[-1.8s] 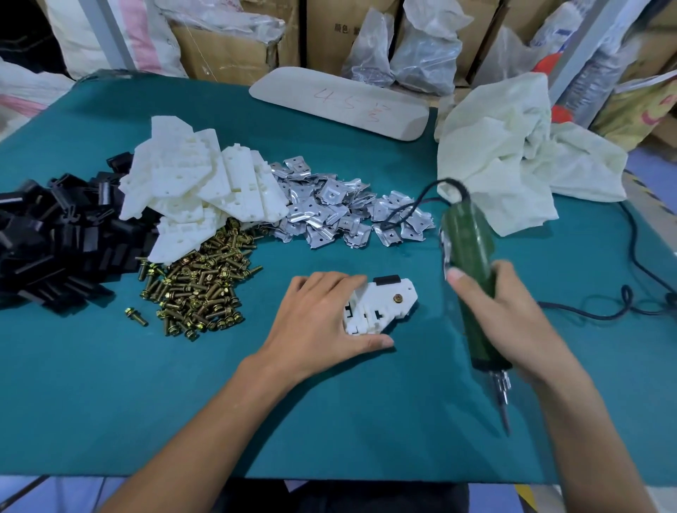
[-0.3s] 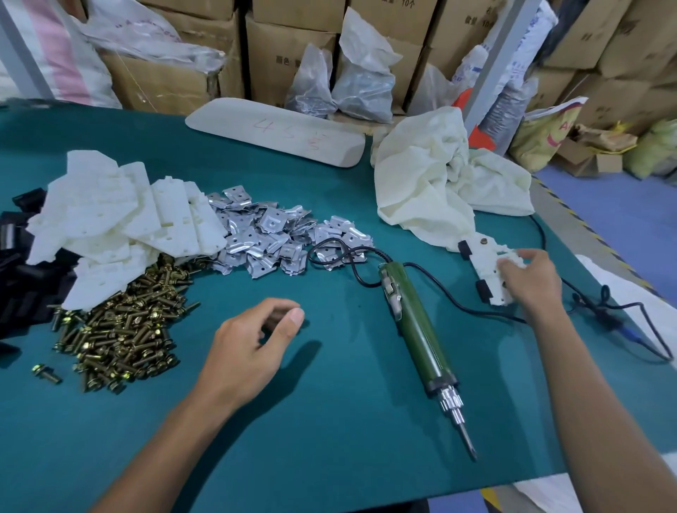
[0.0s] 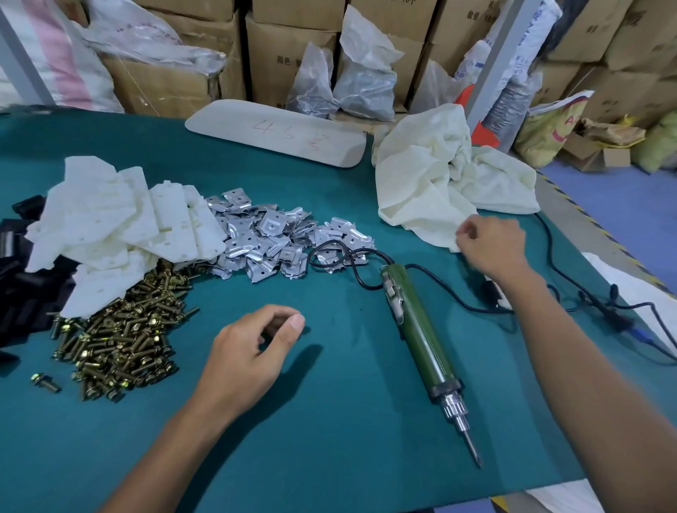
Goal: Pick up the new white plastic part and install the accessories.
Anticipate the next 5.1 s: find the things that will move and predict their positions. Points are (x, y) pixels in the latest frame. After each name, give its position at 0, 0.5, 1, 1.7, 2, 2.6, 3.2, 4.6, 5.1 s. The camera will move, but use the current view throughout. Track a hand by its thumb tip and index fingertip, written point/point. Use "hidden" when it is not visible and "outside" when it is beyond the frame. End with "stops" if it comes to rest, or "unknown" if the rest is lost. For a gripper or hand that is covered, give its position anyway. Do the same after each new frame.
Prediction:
pale cloth: (444, 176) (444, 165) (427, 177) stops
white plastic plate: (91, 201) (91, 201) (91, 201) (90, 200) (84, 171) (304, 330) (290, 356) stops
left hand: (297, 320)/(301, 324) (295, 314)/(297, 322) (251, 287)/(258, 281) (87, 211)/(69, 203) outside/(19, 214) (287, 368)/(258, 331) (118, 296)/(127, 297) outside (254, 300)/(243, 287)
right hand: (465, 234)/(461, 237) (429, 222)/(438, 215) (409, 348)/(409, 282) (300, 312)/(294, 292) (303, 309)/(299, 297) (321, 290)/(321, 275) (294, 313)/(296, 296) (298, 310)/(296, 299) (273, 321)/(283, 283)

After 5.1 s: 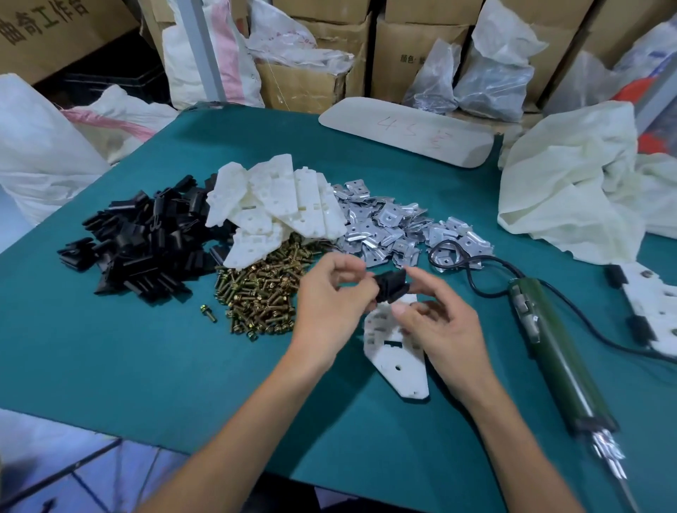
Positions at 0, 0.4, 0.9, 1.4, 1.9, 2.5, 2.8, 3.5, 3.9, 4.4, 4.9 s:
black plastic clip: (397, 286) (400, 292) (410, 294) (410, 286) (425, 273) (440, 279) (447, 281) (423, 297) (413, 294) stops
black plastic clip: (385, 285) (389, 293) (391, 292) (392, 282) (418, 273) (343, 267) (342, 269) (340, 275) stops
left hand: (372, 281)/(366, 267) (386, 296)/(382, 279) (380, 296)/(384, 285) (377, 277)/(373, 271) (416, 291)/(419, 263) (363, 271)/(361, 255) (402, 294)/(373, 277) (401, 300)/(392, 285) (411, 307)/(391, 287) (411, 306)/(388, 288) (411, 309)/(387, 291)
right hand: (389, 303)/(403, 270) (394, 306)/(405, 280) (426, 291)/(417, 277) (408, 300)/(409, 275) (436, 277)/(428, 265) (447, 279)/(438, 274) (437, 300)/(445, 265) (424, 297)/(420, 279) (414, 295)/(421, 279) (363, 244)/(358, 239) (343, 269)/(337, 262)

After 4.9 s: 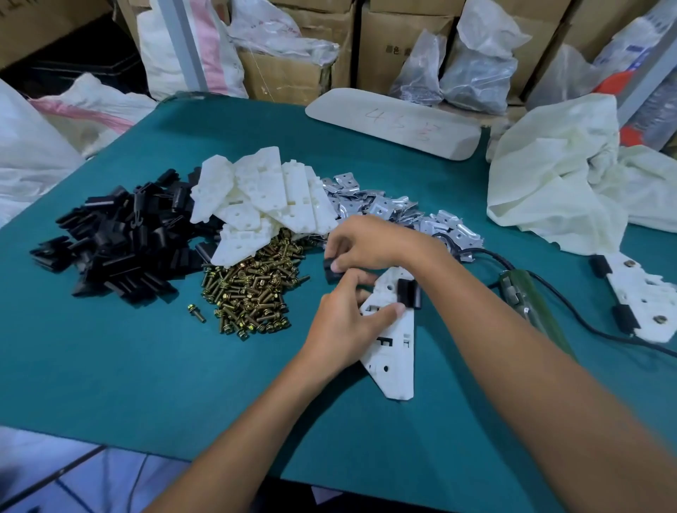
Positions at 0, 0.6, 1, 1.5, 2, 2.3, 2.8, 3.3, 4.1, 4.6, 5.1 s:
white plastic plate: (389, 335) (376, 299) (373, 296) (374, 300) (389, 348) stops
black plastic clip: (408, 293) (384, 256) (380, 255) (382, 258) (405, 306) stops
black plastic clip: (332, 271) (414, 319) (405, 327) (397, 332) (414, 385) stops
silver metal bracket: hidden hidden hidden hidden hidden hidden hidden hidden (341, 297) (375, 288) (392, 300)
left hand: (404, 303)/(380, 285) (378, 270)/(355, 261) (376, 269)/(353, 259) (378, 272)/(355, 260) (401, 315)/(385, 296) (387, 250)/(377, 258) (391, 245)/(369, 250) (394, 245)/(364, 249) (342, 294)/(326, 265) (377, 293)/(372, 241) (397, 309)/(396, 257)
right hand: (335, 264)/(329, 257) (424, 316)/(402, 305) (410, 317)/(401, 309) (397, 320)/(401, 314) (417, 294)/(413, 289) (424, 270)/(418, 272) (425, 273)/(419, 274) (426, 272)/(420, 274) (422, 277)/(417, 280) (420, 282)/(414, 284) (421, 290)/(409, 290)

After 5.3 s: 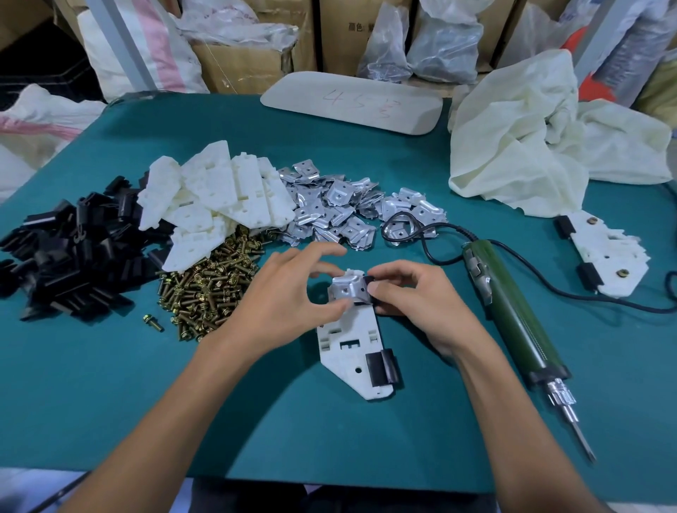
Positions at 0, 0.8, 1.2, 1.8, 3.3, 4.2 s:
white plastic plate: (354, 337) (345, 321) (345, 321) (335, 324) (355, 333) (363, 330)
black plastic clip: (370, 289) (381, 278) (379, 274) (369, 270) (382, 290) (381, 290)
black plastic clip: (382, 368) (366, 365) (367, 365) (355, 367) (379, 365) (391, 363)
silver metal bracket: (350, 288) (360, 276) (356, 273) (347, 269) (362, 288) (360, 287)
silver metal bracket: hidden hidden hidden hidden (289, 269) (366, 358)
left hand: (353, 302)/(345, 248) (350, 285)/(351, 298) (342, 274)/(352, 294) (327, 272)/(351, 287) (297, 276)/(273, 241) (371, 383)/(375, 312)
right hand: (369, 287)/(366, 278) (377, 279)/(382, 259) (377, 275)/(380, 256) (366, 292)/(362, 251) (397, 293)/(387, 287) (393, 357)/(386, 351)

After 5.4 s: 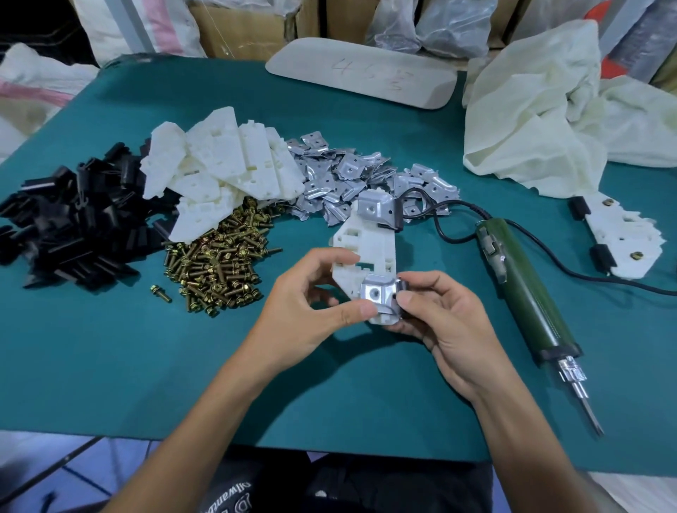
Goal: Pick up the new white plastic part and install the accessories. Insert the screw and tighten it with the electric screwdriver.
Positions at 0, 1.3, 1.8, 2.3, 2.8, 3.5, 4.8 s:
white plastic plate: (367, 257) (383, 292) (352, 296) (352, 296) (352, 296) (352, 296) (375, 282)
black plastic clip: (398, 213) hidden (328, 328) (328, 328) (328, 328) (328, 328) hidden
black plastic clip: (402, 295) (410, 312) (407, 312) (407, 312) (407, 312) (407, 312) (412, 307)
silver metal bracket: (381, 294) (415, 282) hidden hidden hidden hidden hidden
left hand: (377, 308)/(362, 261) (357, 298)/(348, 281) (303, 239)/(305, 239) (249, 248)/(246, 239) (313, 289)/(318, 275) (326, 302)/(337, 285) (391, 309)/(377, 241)
right hand: (400, 296)/(398, 282) (426, 278)/(400, 287) (395, 260)/(385, 250) (281, 245)/(268, 242) (405, 259)/(397, 248) (405, 285)/(394, 278) (489, 266)/(507, 239)

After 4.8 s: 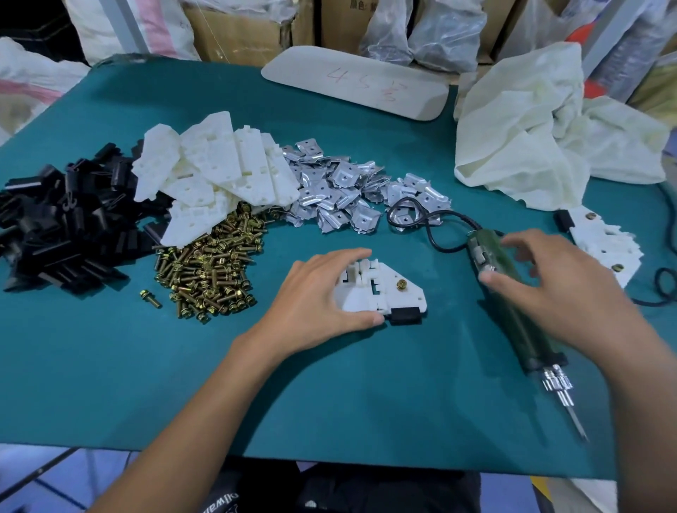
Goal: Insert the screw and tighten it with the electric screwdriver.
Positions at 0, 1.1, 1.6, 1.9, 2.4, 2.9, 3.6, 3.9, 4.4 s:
green electric screwdriver: (518, 305) (553, 249) (527, 130) (511, 130) (496, 137) (491, 141) (531, 138) (551, 134) (543, 125)
white plastic plate: (370, 291) (367, 292) (367, 291) (365, 291) (363, 291) (362, 291) (366, 284) (364, 305) (395, 308)
black plastic clip: hidden hidden hidden hidden hidden hidden hidden (405, 310) (427, 293)
black plastic clip: (405, 315) (403, 315) (402, 315) (403, 316) (404, 316) (403, 315) (404, 307) (349, 260) (389, 359)
brass screw: hidden hidden hidden hidden hidden hidden hidden (393, 328) (405, 276)
brass screw: (401, 283) (401, 284) (401, 284) (400, 285) (400, 285) (400, 286) (396, 279) (331, 273) hidden
left hand: (385, 317)/(371, 250) (386, 320)/(369, 255) (383, 321)/(367, 251) (384, 320)/(368, 254) (385, 318)/(367, 255) (385, 318)/(368, 255) (386, 309)/(369, 251) (355, 268)/(314, 277) (424, 316)/(374, 261)
right hand: (479, 275)/(497, 250) (582, 208)/(531, 231) (445, 159)/(452, 178) (432, 158)/(441, 179) (420, 154)/(432, 181) (422, 169)/(431, 186) (465, 137)/(470, 166) (475, 131)/(481, 160) (459, 126)/(472, 156)

